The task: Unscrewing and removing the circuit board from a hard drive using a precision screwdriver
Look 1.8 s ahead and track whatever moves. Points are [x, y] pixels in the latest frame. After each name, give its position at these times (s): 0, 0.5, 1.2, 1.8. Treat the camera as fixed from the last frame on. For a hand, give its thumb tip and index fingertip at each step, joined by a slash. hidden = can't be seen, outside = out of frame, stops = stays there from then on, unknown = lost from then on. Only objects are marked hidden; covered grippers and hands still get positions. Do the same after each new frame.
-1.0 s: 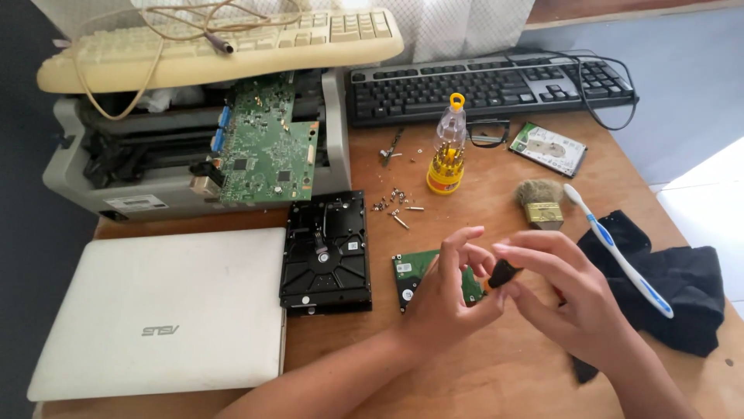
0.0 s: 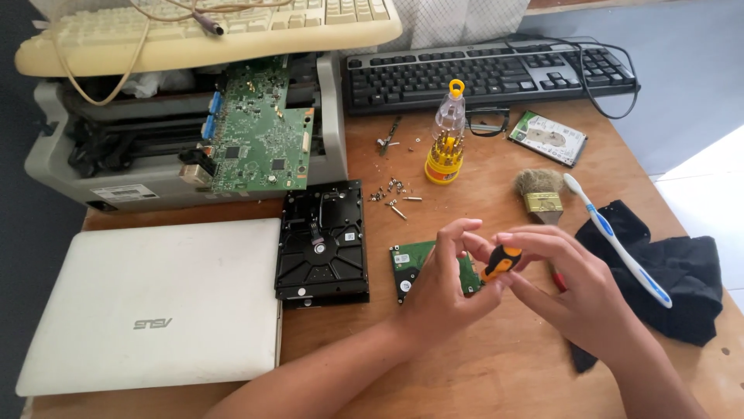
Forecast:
left hand: [503, 280]/[479, 226] [459, 254]/[453, 210] [462, 252]/[456, 211] [465, 252]/[460, 213]
right hand: [506, 278]/[502, 243] [499, 284]/[506, 237] [489, 279]/[503, 226] [493, 278]/[507, 240]

